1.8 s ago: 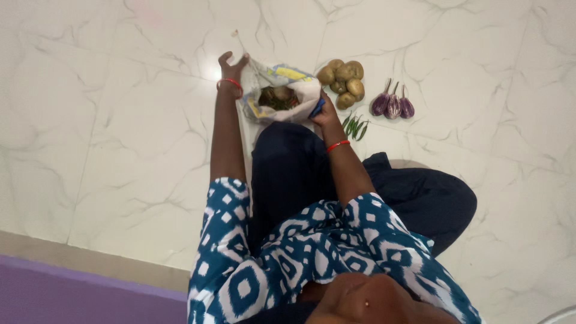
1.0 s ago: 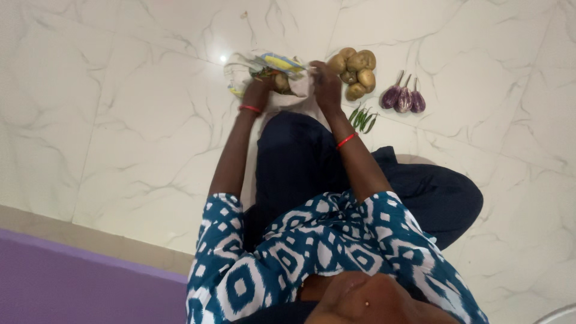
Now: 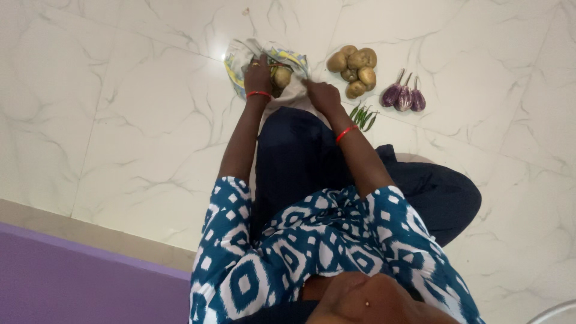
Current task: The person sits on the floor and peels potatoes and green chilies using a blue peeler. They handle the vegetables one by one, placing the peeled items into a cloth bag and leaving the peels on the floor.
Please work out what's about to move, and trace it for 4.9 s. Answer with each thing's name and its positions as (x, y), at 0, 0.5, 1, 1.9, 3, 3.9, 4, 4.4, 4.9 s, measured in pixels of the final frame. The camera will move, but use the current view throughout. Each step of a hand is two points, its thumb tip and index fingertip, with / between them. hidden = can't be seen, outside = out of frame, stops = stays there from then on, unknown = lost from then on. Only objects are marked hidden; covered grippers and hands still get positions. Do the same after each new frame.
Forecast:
white bag with yellow and blue print: (270, 76) (270, 89) stops
folded blue cloth: hidden (387, 156) (374, 160) (370, 149) (395, 144) (375, 146) (372, 145) (389, 141) (432, 144)
red chili: hidden hidden hidden hidden (372, 142) (364, 133) (360, 132) (340, 109) (332, 110)
left hand: (265, 69)/(264, 54) (368, 130)/(375, 117) (370, 140)/(369, 138) (367, 138)/(362, 135) (367, 133)/(366, 130) (362, 127)/(362, 126) (358, 123)/(358, 123) (342, 109)/(340, 105) (333, 113)/(332, 108)
right hand: (309, 90)/(304, 82) (383, 130)/(379, 140) (369, 151)/(367, 145) (370, 143)/(367, 133) (400, 137)/(401, 130) (368, 140)/(366, 145) (364, 140)/(364, 145) (382, 137)/(382, 138) (440, 129)/(432, 128)

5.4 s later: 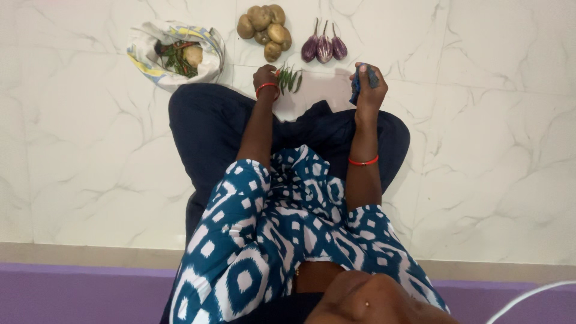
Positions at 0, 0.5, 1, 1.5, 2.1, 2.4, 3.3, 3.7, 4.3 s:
white bag with yellow and blue print: (177, 56) (177, 56) (178, 46) (190, 65) (204, 62) (207, 65) (208, 70) (196, 65) (196, 65)
folded blue cloth: (362, 83) (355, 89) (353, 88) (360, 95) (433, 130) (489, 135) (399, 175) (402, 169) (352, 97)
red chili: (277, 74) (293, 84) stops
left hand: (275, 72)/(275, 67) (229, 37)/(225, 28) (186, 63)/(181, 62) (196, 70)/(193, 57) (195, 64)/(197, 63) (198, 64)/(198, 55) (205, 35)/(207, 30) (282, 63)/(291, 60) (345, 90)/(338, 80)
right hand: (362, 65)/(357, 66) (352, 77)/(355, 70) (350, 77)/(354, 73) (355, 89)/(360, 83) (433, 120)/(440, 113) (485, 125)/(493, 113) (389, 182)/(377, 174) (392, 167)/(381, 169) (348, 94)/(344, 83)

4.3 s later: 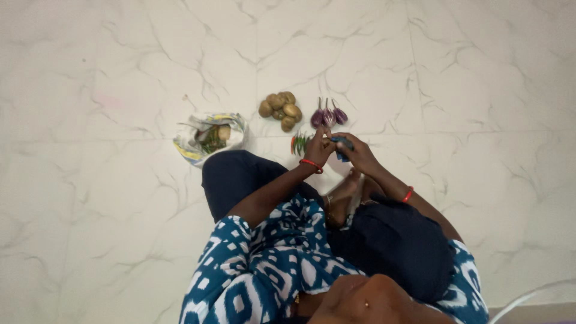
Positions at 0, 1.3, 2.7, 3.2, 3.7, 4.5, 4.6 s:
folded blue cloth: (342, 147) (345, 164) (332, 147) (347, 146) (337, 145) (345, 153) (347, 156)
green chili: (328, 138) hidden (319, 138) (334, 135) (336, 131) (283, 144) (285, 146)
left hand: (337, 144)/(329, 137) (306, 196)/(303, 191) (319, 145)/(319, 145) (324, 141)/(322, 139) (330, 140)/(327, 138) (274, 141)/(274, 139) (280, 144)/(281, 143)
right hand: (338, 145)/(333, 137) (348, 168)/(335, 157) (329, 150)/(322, 135) (332, 142)/(341, 143) (335, 140)/(330, 130) (335, 153)/(338, 148) (338, 156)/(339, 152)

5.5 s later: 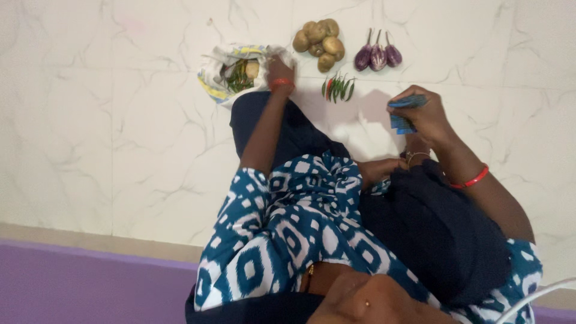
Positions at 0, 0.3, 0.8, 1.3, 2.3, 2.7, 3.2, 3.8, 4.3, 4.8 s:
white bag with yellow and blue print: (239, 74) (235, 74) (236, 62) (244, 66) (265, 56) stops
folded blue cloth: (405, 112) (411, 116) (407, 117) (403, 112) (340, 64) (320, 82) (317, 81) (329, 90) (324, 89) (329, 89)
pale brown potato: (252, 69) (252, 69) (252, 69) (258, 59) (341, 89) (321, 91) hidden hidden (328, 98) (334, 99)
left hand: (293, 70)/(294, 49) (278, 47)/(266, 40) (254, 61)/(249, 48) (260, 59)/(253, 49) (331, 87)/(343, 78) (319, 79)/(331, 77) (318, 78)/(335, 79) (327, 83)/(339, 80) (326, 85)/(328, 81) (331, 84)/(336, 78)
right hand: (390, 107)/(394, 104) (396, 112)/(400, 106) (392, 113)/(395, 108) (396, 107)/(395, 93) (334, 81)/(336, 62) (314, 88)/(318, 73) (319, 81)/(317, 73) (320, 106)/(324, 83) (363, 86)/(361, 92) (394, 154)/(396, 154)

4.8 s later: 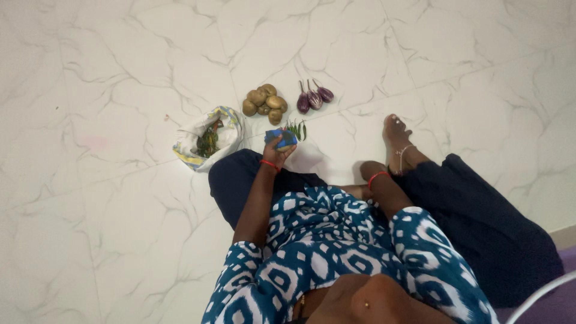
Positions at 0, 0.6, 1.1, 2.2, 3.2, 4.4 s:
folded blue cloth: (281, 139) (269, 143) (271, 135) (291, 148) (289, 133) (293, 137)
left hand: (280, 135)/(283, 128) (258, 133)/(270, 126) (266, 137)/(274, 125) (291, 153)/(287, 138) (277, 140)/(278, 132) (279, 143)/(278, 129)
right hand: (360, 171)/(362, 171) (266, 141)/(263, 135) (268, 144)/(266, 133) (290, 160)/(286, 146) (289, 147)/(285, 133) (292, 143)/(292, 127)

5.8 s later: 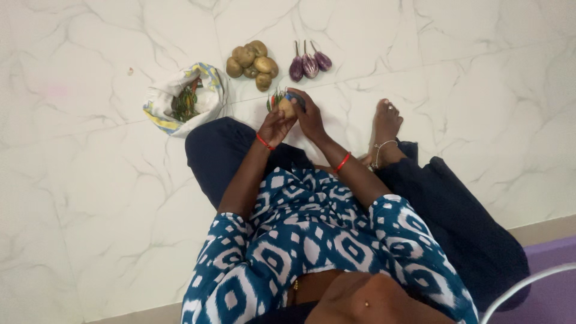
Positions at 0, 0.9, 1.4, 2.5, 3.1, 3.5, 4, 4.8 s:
folded blue cloth: (295, 99) (292, 111) (306, 97) (294, 98) (298, 101) (292, 100) stops
pale brown potato: (286, 108) (287, 115) (298, 109) (288, 106) (291, 108) (285, 102) hidden hidden
left hand: (283, 111)/(290, 96) (281, 105)/(291, 100) (291, 109)/(300, 103) (286, 103)/(289, 95) (286, 103)/(291, 99) (280, 96)/(284, 86) (285, 104)/(291, 97) (275, 99)/(285, 93)
right hand: (293, 101)/(291, 90) (283, 121)/(286, 99) (307, 93)/(302, 99) (294, 102)/(295, 89) (291, 97)/(290, 94) (290, 107)/(292, 92) (284, 107)/(283, 98) (281, 115)/(282, 96)

